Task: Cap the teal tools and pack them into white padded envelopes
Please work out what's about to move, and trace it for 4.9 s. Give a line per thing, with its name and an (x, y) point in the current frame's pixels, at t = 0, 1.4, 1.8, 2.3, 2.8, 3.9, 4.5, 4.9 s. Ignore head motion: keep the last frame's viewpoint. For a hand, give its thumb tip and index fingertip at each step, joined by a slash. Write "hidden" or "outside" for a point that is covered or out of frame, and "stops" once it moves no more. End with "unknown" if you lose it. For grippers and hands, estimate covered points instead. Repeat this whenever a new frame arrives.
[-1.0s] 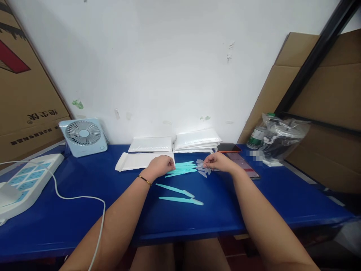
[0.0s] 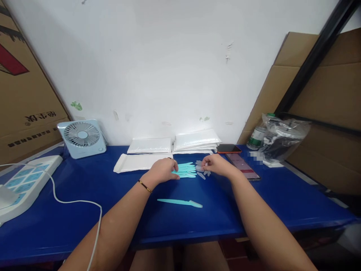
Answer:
teal plastic tool: hidden (183, 158) (183, 160) (183, 159) (187, 171) (185, 191) stops
small translucent cap: hidden (198, 157) (198, 158) (198, 158) (197, 167) (199, 194) stops
left hand: (179, 179)/(177, 174) (180, 160)/(178, 165) (179, 161)/(177, 165) (179, 162)/(177, 165) (183, 174)/(180, 178) (179, 178)/(177, 178) (179, 174)/(178, 172) (179, 172)/(179, 171)
right hand: (202, 169)/(203, 170) (203, 155)/(199, 156) (201, 157)/(199, 158) (201, 157)/(199, 158) (197, 168)/(196, 170) (204, 179)/(203, 180) (210, 170)/(207, 170) (208, 172)/(206, 172)

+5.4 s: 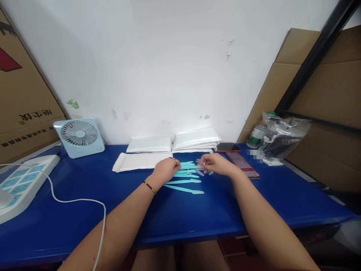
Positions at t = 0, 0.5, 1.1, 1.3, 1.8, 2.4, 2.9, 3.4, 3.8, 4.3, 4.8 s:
teal plastic tool: hidden hidden hidden hidden hidden hidden hidden hidden (187, 169) (177, 192) (177, 192)
left hand: (180, 167)/(179, 170) (185, 175)/(183, 177) (179, 175)/(178, 175) (181, 173)/(179, 174) (182, 172)/(180, 174) (182, 170)/(179, 172) (184, 175)/(181, 175) (181, 173)/(179, 174) (181, 171)/(179, 173) (181, 173)/(180, 171) (178, 165)/(178, 169)
right hand: (204, 168)/(202, 167) (200, 174)/(201, 173) (203, 174)/(203, 174) (201, 171)/(201, 171) (199, 173)/(199, 173) (201, 171)/(201, 171) (208, 173)/(206, 170) (206, 176)/(207, 173) (202, 174)/(202, 171) (211, 168)/(208, 166) (214, 170)/(211, 168)

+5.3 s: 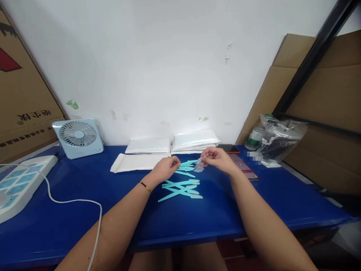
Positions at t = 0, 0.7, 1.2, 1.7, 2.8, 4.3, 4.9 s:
left hand: (180, 164)/(179, 167) (180, 166)/(180, 168) (178, 173)/(177, 174) (180, 173)/(177, 175) (180, 176)/(177, 177) (178, 170)/(178, 171) (180, 170)/(177, 173)
right hand: (202, 158)/(202, 157) (197, 162)/(198, 164) (201, 175)/(202, 174) (199, 178)/(200, 176) (206, 177)/(203, 177) (203, 170)/(201, 171) (202, 172)/(200, 173)

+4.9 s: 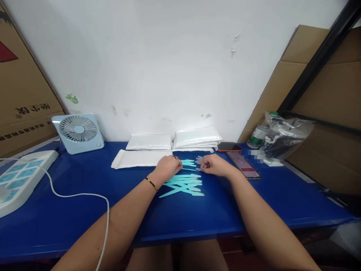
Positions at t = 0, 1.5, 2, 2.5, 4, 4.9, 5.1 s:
left hand: (182, 167)/(178, 170) (180, 167)/(178, 168) (181, 169)/(179, 169) (183, 169)/(181, 170) (187, 170)/(186, 164) stops
right hand: (204, 170)/(202, 171) (204, 167)/(204, 167) (199, 170)/(197, 169) (196, 172)/(194, 170) (200, 163)/(199, 163) (206, 160)/(202, 158) (207, 164)/(205, 161)

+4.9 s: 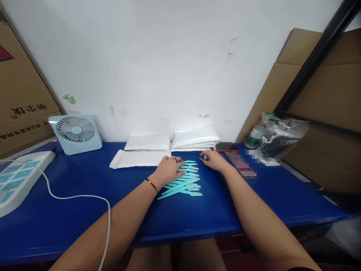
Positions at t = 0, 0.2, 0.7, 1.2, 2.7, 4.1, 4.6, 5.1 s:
white padded envelope: (140, 158) (140, 158) (140, 158) (140, 158) (140, 158) (142, 160) (167, 201) (168, 188)
bunch of teal tools: (184, 181) (184, 181) (184, 181) (184, 181) (191, 173) (202, 173) (217, 171) (210, 174)
left hand: (187, 171)/(186, 164) (187, 171)/(187, 164) (187, 171)/(186, 164) (188, 172)/(188, 165) (201, 180)/(196, 181) (166, 169)/(164, 164) (147, 205)/(154, 216) (181, 202)/(180, 169)
right hand: (204, 160)/(201, 158) (206, 164)/(203, 161) (203, 164)/(201, 161) (198, 162)/(197, 162) (183, 178)/(181, 166) (208, 182)/(213, 182) (221, 180)/(227, 180) (221, 178)/(220, 174)

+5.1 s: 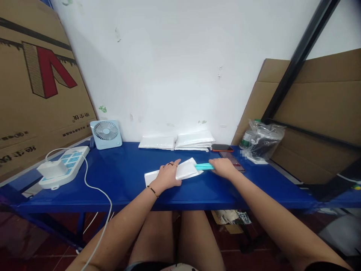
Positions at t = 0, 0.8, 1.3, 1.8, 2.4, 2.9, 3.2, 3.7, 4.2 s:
bunch of teal tools: (205, 166) (199, 171) (197, 178) (183, 184) (183, 183) hidden hidden hidden hidden
left hand: (181, 183)/(181, 160) (185, 177)/(184, 172) (188, 184)/(190, 172) (169, 177)/(180, 169) (177, 197)/(179, 195) (174, 197)/(177, 197) (174, 197)/(177, 197) (174, 198)/(174, 184) (169, 184)/(168, 188)
right hand: (213, 168)/(212, 166) (199, 178)/(196, 164) (199, 160)/(191, 159) (189, 191)/(190, 188) (182, 190)/(178, 176) (179, 183)/(177, 173) (184, 182)/(179, 174) (183, 181)/(179, 178) (186, 179)/(187, 184)

